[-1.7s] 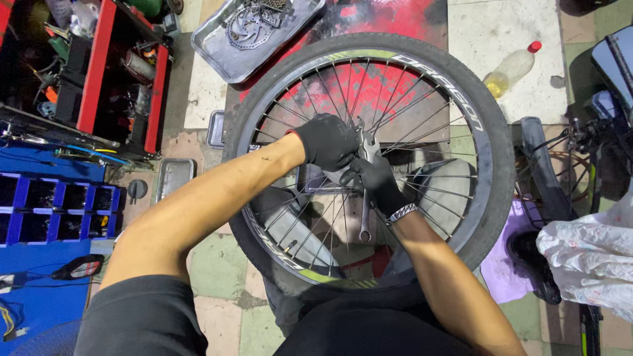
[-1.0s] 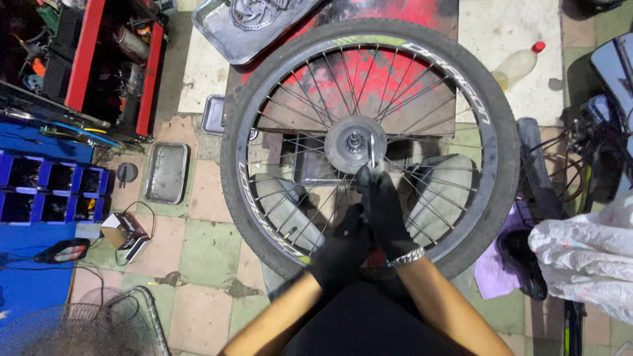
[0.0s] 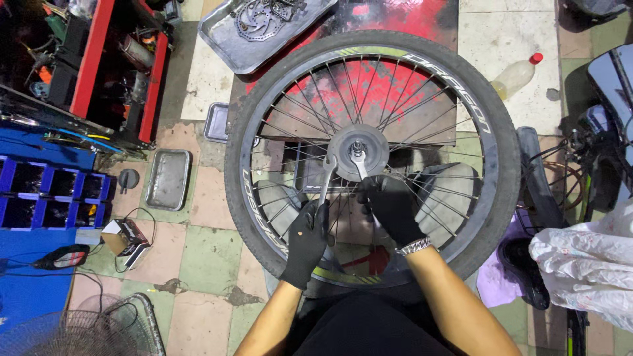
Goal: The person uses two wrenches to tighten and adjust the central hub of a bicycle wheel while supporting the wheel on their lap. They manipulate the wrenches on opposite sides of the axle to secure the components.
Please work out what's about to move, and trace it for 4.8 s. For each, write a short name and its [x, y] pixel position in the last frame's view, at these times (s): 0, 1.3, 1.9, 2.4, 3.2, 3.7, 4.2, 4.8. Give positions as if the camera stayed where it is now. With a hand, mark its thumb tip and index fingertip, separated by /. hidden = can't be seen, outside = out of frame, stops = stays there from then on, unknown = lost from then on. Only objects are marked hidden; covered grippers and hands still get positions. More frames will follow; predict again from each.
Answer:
silver combination wrench: [322, 200] [317, 201] [316, 199] [315, 185] [349, 192] [380, 199] [387, 178] [375, 173]
flat cone wrench with dark handle: [369, 191] [397, 138] [397, 147] [391, 139] [391, 141] [409, 189] [393, 157] [379, 162]
left hand: [322, 209]/[325, 203] [321, 207]/[320, 206] [320, 204]/[313, 202] [322, 188]/[315, 181] [358, 210]/[357, 203] [374, 208]/[374, 193] [357, 146]/[367, 131] [351, 146]/[360, 141]
right hand: [365, 183]/[361, 190] [374, 148]/[387, 139] [372, 156]/[393, 152] [367, 155]/[378, 144] [366, 154]/[376, 143] [389, 198]/[377, 178] [374, 147]/[369, 153] [353, 156]/[357, 149]

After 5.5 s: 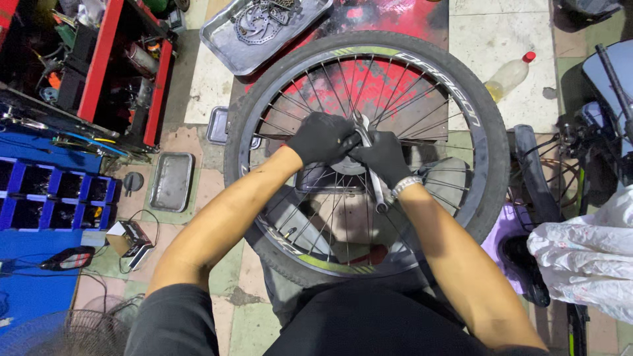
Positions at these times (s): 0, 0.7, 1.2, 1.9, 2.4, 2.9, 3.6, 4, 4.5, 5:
silver combination wrench: [372, 168] [370, 173] [377, 174] [382, 194] [384, 196] [369, 197] [322, 206] stops
flat cone wrench with dark handle: [377, 158] [375, 161] [382, 162] [390, 180] [393, 182] [392, 183] [390, 182] [391, 169] [396, 154] [392, 154]
left hand: [356, 140]/[350, 135] [358, 146]/[348, 138] [358, 142]/[338, 143] [355, 139]/[352, 134] [355, 140]/[345, 134] [367, 212]/[374, 200] [329, 209]/[318, 217] [358, 129]/[347, 125] [356, 143]/[345, 138] [354, 143]/[345, 138]
right hand: [352, 152]/[356, 145] [355, 154]/[356, 148] [357, 153]/[356, 149] [378, 160]/[369, 171] [377, 187]/[372, 161] [380, 178]/[372, 170] [385, 179]/[389, 183] [377, 159]/[393, 168] [378, 153]/[392, 154] [369, 152]/[380, 152]

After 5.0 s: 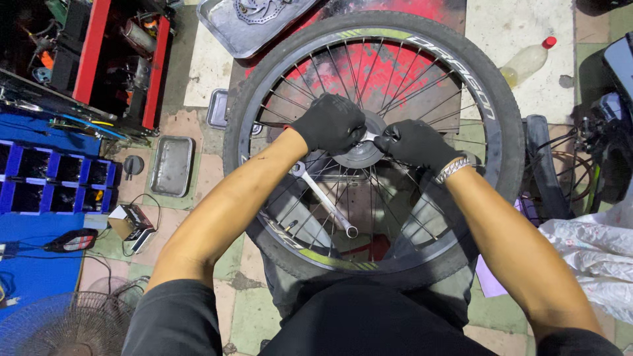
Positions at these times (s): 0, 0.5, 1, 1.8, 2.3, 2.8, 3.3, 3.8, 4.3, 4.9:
silver combination wrench: [324, 200] [324, 200] [324, 200] [321, 200] [322, 207] [322, 207] [322, 207] [322, 207] [310, 200] [332, 179]
flat cone wrench with dark handle: [400, 144] [380, 171] [398, 179] [389, 189] [389, 159] [383, 156] [382, 153] [387, 155] [380, 170] [375, 174]
left hand: [359, 133]/[351, 127] [362, 129]/[350, 128] [367, 125]/[353, 124] [334, 186]/[315, 195] [360, 137]/[342, 118] [371, 143]/[373, 121] [364, 136]/[355, 125] [338, 156]/[318, 153] [316, 196]/[310, 201] [339, 177]/[331, 180]
right hand: [375, 142]/[387, 142] [363, 149]/[371, 163] [381, 172]/[391, 169] [372, 185]/[383, 183] [371, 147]/[366, 139] [366, 144]/[357, 146] [366, 144]/[355, 148] [377, 142]/[370, 155] [369, 162]/[375, 172] [362, 167]/[370, 168]

